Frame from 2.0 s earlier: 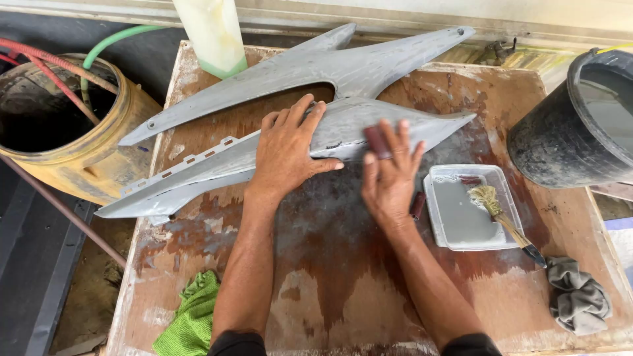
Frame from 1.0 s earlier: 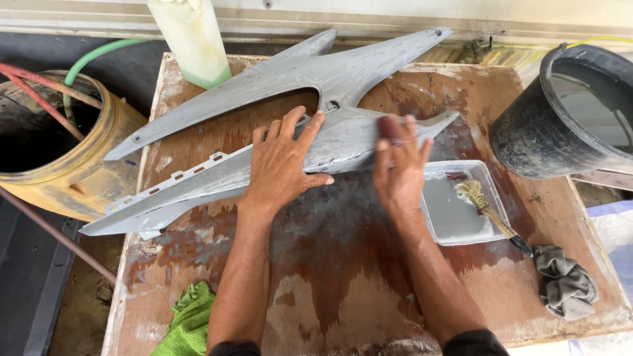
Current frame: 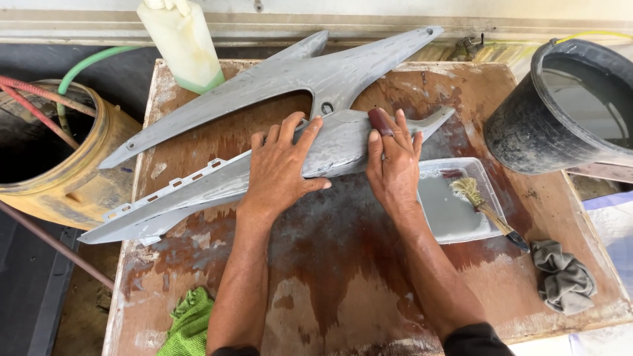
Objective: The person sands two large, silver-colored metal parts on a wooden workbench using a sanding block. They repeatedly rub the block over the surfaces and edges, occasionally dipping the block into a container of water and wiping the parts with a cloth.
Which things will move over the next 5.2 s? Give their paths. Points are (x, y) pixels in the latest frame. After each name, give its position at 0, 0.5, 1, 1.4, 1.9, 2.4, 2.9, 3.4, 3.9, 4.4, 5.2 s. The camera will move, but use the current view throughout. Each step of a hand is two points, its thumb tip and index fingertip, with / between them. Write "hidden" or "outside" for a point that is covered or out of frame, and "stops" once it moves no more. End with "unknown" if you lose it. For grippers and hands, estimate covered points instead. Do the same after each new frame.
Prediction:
long curved gray fairing panel: (282, 163) (283, 163) (282, 164) (288, 151) (284, 150) (273, 159) (275, 160) (279, 176) (294, 194) (285, 196) (285, 196)
maroon sanding block: (381, 122) (350, 127) (331, 143) (432, 131) (417, 130) (409, 127) (407, 133) (408, 143) (417, 168) (439, 205) (442, 206)
left hand: (325, 188)/(318, 121) (324, 188)/(314, 118) (323, 187)/(315, 118) (336, 185)/(324, 118) (319, 185)/(321, 117) (318, 197)/(330, 139) (342, 185)/(326, 132) (336, 186)/(326, 163) (331, 209)/(331, 200) (412, 230)/(416, 216) (421, 212)/(417, 209)
right hand: (374, 135)/(368, 118) (345, 141)/(341, 146) (326, 158)/(322, 150) (425, 141)/(421, 132) (413, 139)/(404, 134) (407, 136)/(396, 140) (405, 142)/(395, 143) (408, 149)/(402, 165) (412, 173)/(420, 192) (440, 215)/(445, 217) (443, 213)/(448, 216)

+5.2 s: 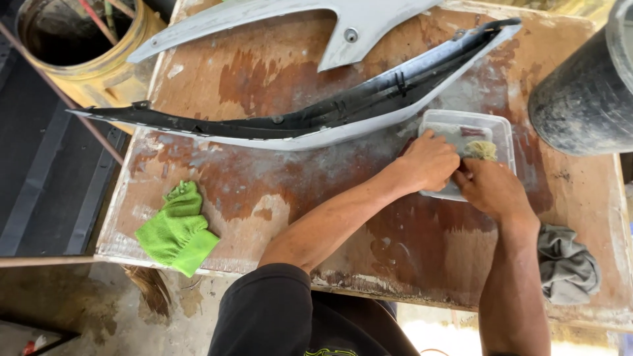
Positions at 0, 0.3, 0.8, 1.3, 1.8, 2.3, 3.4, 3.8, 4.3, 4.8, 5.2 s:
long curved gray fairing panel: (302, 129) (302, 129) (308, 128) (289, 142) (281, 138) (286, 130) (273, 127) (279, 124) (277, 121) (271, 122) (270, 121)
maroon sanding block: (461, 168) (452, 169) (365, 137) (383, 114) (354, 96) (412, 104) (399, 115) (408, 110) (329, 108) (305, 112) (334, 123)
left hand: (439, 173)/(436, 170) (432, 170)/(436, 161) (326, 137)/(322, 114) (324, 110)/(310, 125) (314, 88)/(299, 106) (307, 79)/(282, 101) (278, 71)/(254, 97) (283, 63)/(283, 72) (284, 58)/(270, 81) (278, 61)/(269, 79) (277, 60)/(269, 77)
right hand: (459, 175)/(466, 181) (449, 176)/(459, 188) (355, 150)/(359, 152) (373, 125)/(371, 120) (343, 106)/(342, 103) (402, 113)/(402, 100) (389, 124)/(391, 110) (397, 119)/(399, 109) (319, 119)/(323, 93) (296, 125)/(299, 96) (325, 134)/(329, 106)

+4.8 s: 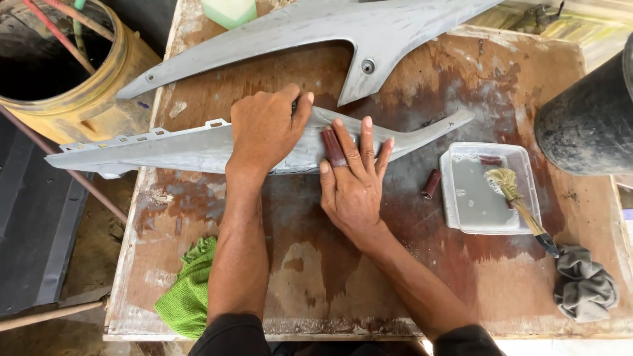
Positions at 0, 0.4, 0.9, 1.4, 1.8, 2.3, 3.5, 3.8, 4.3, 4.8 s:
long curved gray fairing panel: (267, 143) (261, 142) (260, 145) (264, 144) (278, 141) (302, 140) (325, 125) (319, 125) (314, 124) (314, 128)
maroon sanding block: (333, 147) (362, 155) (339, 165) (387, 154) (405, 153) (416, 144) (414, 120) (410, 122) (409, 132) (411, 135)
left hand: (304, 95)/(290, 113) (303, 94)/(289, 111) (302, 94)/(288, 114) (307, 95)/(288, 112) (310, 94)/(289, 116) (315, 93)/(294, 114) (351, 156)/(352, 94) stops
right hand: (323, 162)/(326, 130) (352, 167)/(356, 137) (328, 176)/(328, 146) (376, 165)/(380, 137) (393, 165)/(397, 136) (404, 155)/(411, 125) (403, 135)/(411, 107) (402, 136)/(405, 108) (400, 143)/(402, 114) (400, 148)/(407, 119)

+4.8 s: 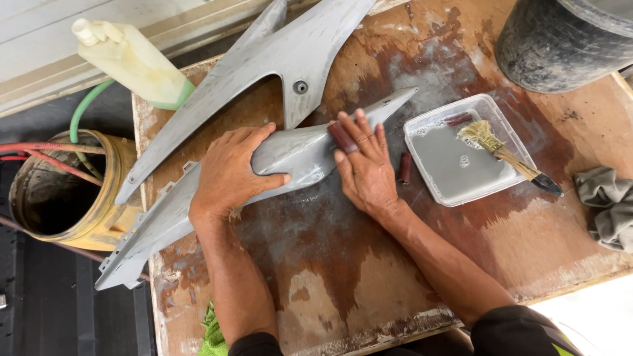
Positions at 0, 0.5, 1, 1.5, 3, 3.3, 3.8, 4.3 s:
long curved gray fairing panel: (249, 170) (242, 175) (241, 176) (236, 177) (230, 188) (231, 188) (245, 193) (258, 194)
maroon sanding block: (342, 136) (340, 140) (328, 150) (339, 140) (376, 127) (382, 129) (385, 132) (362, 144)
left hand: (289, 182)/(273, 127) (291, 180)/(270, 130) (290, 181)/(270, 130) (288, 183)/(269, 132) (279, 202)/(270, 145) (282, 200)/(270, 142) (309, 194)/(301, 149) (342, 170)/(331, 147)
right hand: (337, 152)/(331, 124) (334, 155)/(330, 123) (322, 165)/(317, 134) (334, 155)/(327, 126) (366, 142)/(374, 145) (378, 144)/(385, 146) (380, 147)/(386, 153) (356, 160)/(354, 151)

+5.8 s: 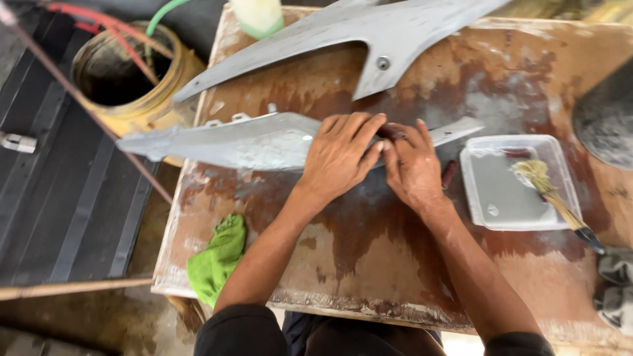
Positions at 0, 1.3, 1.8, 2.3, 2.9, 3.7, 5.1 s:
long curved gray fairing panel: (292, 141) (282, 146) (318, 130) (375, 125) (373, 119) (369, 132) (380, 118)
forked gray fairing panel: (366, 25) (366, 25) (366, 25) (366, 25) (366, 25) (366, 25) outside
maroon sanding block: (391, 132) (400, 130) (436, 99) (389, 95) (417, 77) (409, 85) (409, 86)
left hand: (382, 143)/(383, 116) (250, 173)/(219, 117) (289, 167)/(259, 106) (349, 162)/(321, 113) (313, 162)/(309, 121) (312, 186)/(299, 148) (385, 53)/(380, 63)
right hand: (382, 144)/(388, 151) (398, 136)/(398, 142) (432, 104)/(427, 110) (382, 103)/(383, 96) (415, 85)/(414, 83) (402, 88)/(412, 106) (400, 95)/(407, 93)

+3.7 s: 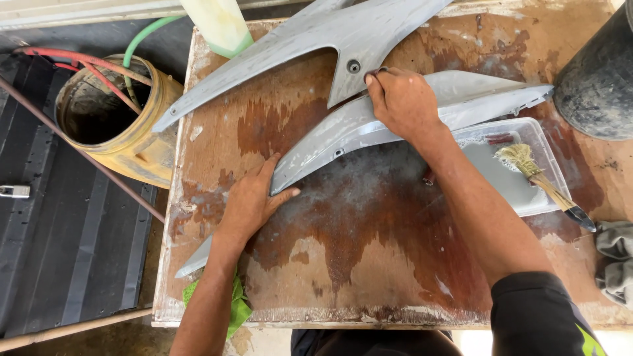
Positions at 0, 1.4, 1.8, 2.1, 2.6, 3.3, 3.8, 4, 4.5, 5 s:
long curved gray fairing panel: (341, 129) (348, 114) (350, 108) (350, 108) (316, 123) (277, 66) (300, 41) stops
forked gray fairing panel: (336, 30) outside outside (361, 19) (347, 39) (334, 54) (334, 102) (331, 115) (331, 125) (329, 124)
maroon sanding block: (374, 74) (374, 76) (425, 46) hidden hidden hidden hidden hidden (387, 179) (398, 146)
left hand: (295, 192)/(277, 155) (343, 46)/(343, 56) (353, 65)/(356, 65) (363, 113)/(362, 107) (318, 152)/(298, 115) (289, 96)/(269, 72) (288, 153)/(265, 135) (291, 177)/(270, 157) (265, 144)/(289, 136) (268, 142)/(288, 137)
right hand: (367, 78)/(382, 95) (366, 86)/(374, 83) (444, 49)/(423, 56) (425, 47)/(404, 46) (413, 65)/(396, 64) (393, 85)/(380, 83) (388, 121)/(375, 120) (387, 140)/(374, 141) (390, 151)/(369, 169) (391, 153)/(388, 159)

